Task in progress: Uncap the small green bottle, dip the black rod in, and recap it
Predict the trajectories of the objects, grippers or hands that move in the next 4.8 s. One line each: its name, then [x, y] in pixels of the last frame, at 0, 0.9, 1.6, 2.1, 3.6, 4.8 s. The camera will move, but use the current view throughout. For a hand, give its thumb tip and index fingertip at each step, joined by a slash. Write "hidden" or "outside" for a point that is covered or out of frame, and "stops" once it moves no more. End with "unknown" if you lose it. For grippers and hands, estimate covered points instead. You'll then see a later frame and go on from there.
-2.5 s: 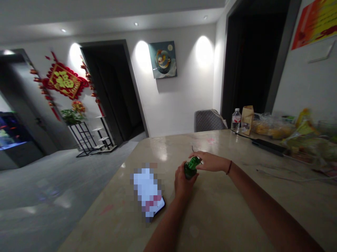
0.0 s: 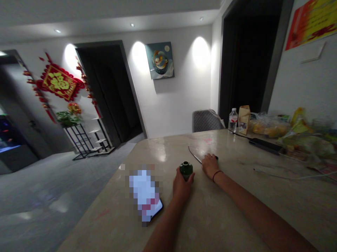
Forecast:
long thin black rod: [194, 157] hidden [197, 160] [201, 171] [192, 143] [196, 152]
short white stick: [198, 159] [187, 157] [186, 163] hidden hidden hidden
left hand: [193, 174]/[184, 167] [193, 174]/[184, 167] [193, 173]/[184, 167] [193, 173]/[184, 167] [193, 174]/[184, 167] [193, 181]/[188, 167]
right hand: [203, 163]/[203, 164] [187, 152]/[186, 150] [202, 165]/[202, 165] [201, 170]/[202, 167] [190, 151]/[190, 149] [190, 169]/[186, 162]

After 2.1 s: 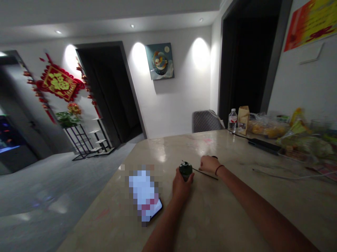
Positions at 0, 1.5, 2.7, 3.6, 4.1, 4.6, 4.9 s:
small green glass bottle: [185, 171] [185, 171] [189, 173] [186, 160] [185, 154] stops
long thin black rod: [201, 172] [191, 144] [196, 152] [190, 142] [189, 138] stops
left hand: [192, 173]/[184, 167] [193, 174]/[184, 167] [193, 181]/[187, 168] [185, 179]/[180, 173] [185, 179]/[180, 173] [178, 179]/[177, 163] [179, 179]/[183, 164]
right hand: [200, 170]/[202, 167] [189, 151]/[190, 149] [189, 169]/[186, 162] [186, 169]/[186, 159] [184, 164]/[185, 151] [201, 170]/[191, 156] [205, 172]/[193, 160]

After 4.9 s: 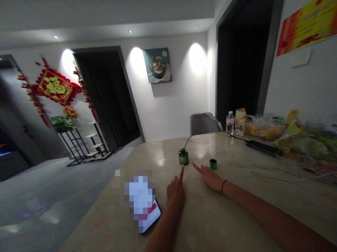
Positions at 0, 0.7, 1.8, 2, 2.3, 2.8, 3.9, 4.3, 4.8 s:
shiny green bottle cap: [213, 165] [213, 165] [213, 165] [213, 165] [213, 165] [213, 165] [191, 147] [183, 146] [183, 148]
long thin black rod: [187, 141] [184, 141] [187, 141] [199, 171] [215, 190] stops
short white stick: hidden hidden hidden hidden hidden [184, 148] [189, 196] [187, 196] [212, 195]
left hand: [178, 184]/[182, 168] [185, 181]/[184, 188] [185, 181]/[184, 188] [185, 181]/[184, 188] [185, 181]/[184, 188] [185, 182]/[184, 188] [185, 182]/[184, 188] [186, 181]/[184, 189] [192, 183]/[193, 184]
right hand: [205, 176]/[192, 163] [184, 149]/[183, 150] [189, 142]/[187, 142] [200, 161]/[192, 162] [184, 151]/[183, 149] [185, 145]/[185, 146] [190, 151]/[188, 150] [181, 149]/[181, 145] [182, 152]/[183, 148]

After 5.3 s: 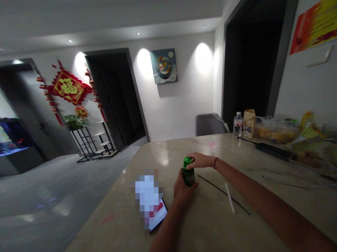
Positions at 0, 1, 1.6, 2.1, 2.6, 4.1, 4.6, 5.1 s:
small green glass bottle: [189, 176] [189, 176] [189, 176] [183, 174] [183, 173] [190, 167] stops
shiny green bottle cap: [187, 162] [188, 165] [188, 165] [181, 163] [181, 163] [188, 155] stops
short white stick: [230, 198] [230, 198] [230, 198] [196, 199] [214, 178] [203, 167] stops
left hand: [195, 183]/[183, 169] [196, 182]/[187, 174] [196, 182]/[187, 173] [187, 178]/[177, 167] [187, 178]/[177, 168] [183, 179]/[185, 184] [191, 174]/[183, 184] [184, 172]/[183, 185]
right hand: [187, 169]/[187, 165] [193, 158]/[192, 152] [195, 161]/[195, 163] [200, 192]/[196, 190] [219, 183]/[220, 182] [211, 165]/[212, 168] [209, 158]/[216, 169] [208, 161]/[216, 170]

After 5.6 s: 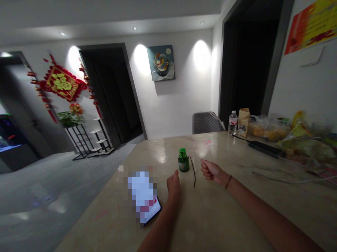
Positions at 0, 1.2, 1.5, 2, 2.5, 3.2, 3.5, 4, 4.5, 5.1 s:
small green glass bottle: [184, 164] [184, 164] [184, 164] [184, 164] [181, 172] [182, 174] [183, 174] [185, 175] [187, 175] [183, 174]
shiny green bottle cap: [183, 153] [183, 153] [183, 153] [183, 153] [182, 163] [186, 163] [187, 164] [190, 167] [192, 165] [207, 159]
left hand: [177, 171]/[177, 182] [175, 165]/[180, 183] [173, 165]/[179, 183] [174, 170]/[176, 170] [189, 175]/[177, 164] [190, 176]/[181, 169] [190, 177]/[181, 168] [192, 179]/[184, 169] [193, 180]/[185, 170] [190, 176]/[181, 170]
right hand: [201, 161]/[208, 168] [206, 154]/[211, 170] [211, 153]/[213, 169] [188, 154]/[191, 157] [179, 168]/[181, 160] [186, 167]/[187, 146] [187, 173]/[184, 150] [190, 162]/[192, 160] [193, 169]/[191, 164] [208, 165]/[208, 160]

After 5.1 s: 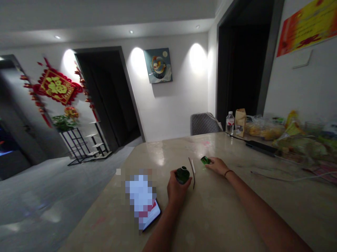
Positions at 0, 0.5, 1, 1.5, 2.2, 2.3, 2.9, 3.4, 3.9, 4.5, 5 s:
long thin black rod: [193, 173] [193, 173] [195, 165] [196, 157] [194, 145] [195, 145] [188, 156] [186, 154] [191, 152] stops
short white stick: [193, 165] [193, 165] [193, 165] [193, 165] [193, 165] [193, 165] [193, 165] [193, 167] [191, 148] [181, 169] hidden
left hand: [189, 178]/[179, 172] [189, 177]/[178, 172] [189, 178]/[178, 172] [189, 178]/[179, 172] [190, 179]/[180, 172] [190, 179]/[180, 172] [190, 178]/[180, 172] [189, 178]/[179, 171] [191, 186]/[184, 175] stops
right hand: [206, 166]/[206, 161] [199, 165]/[202, 158] unknown

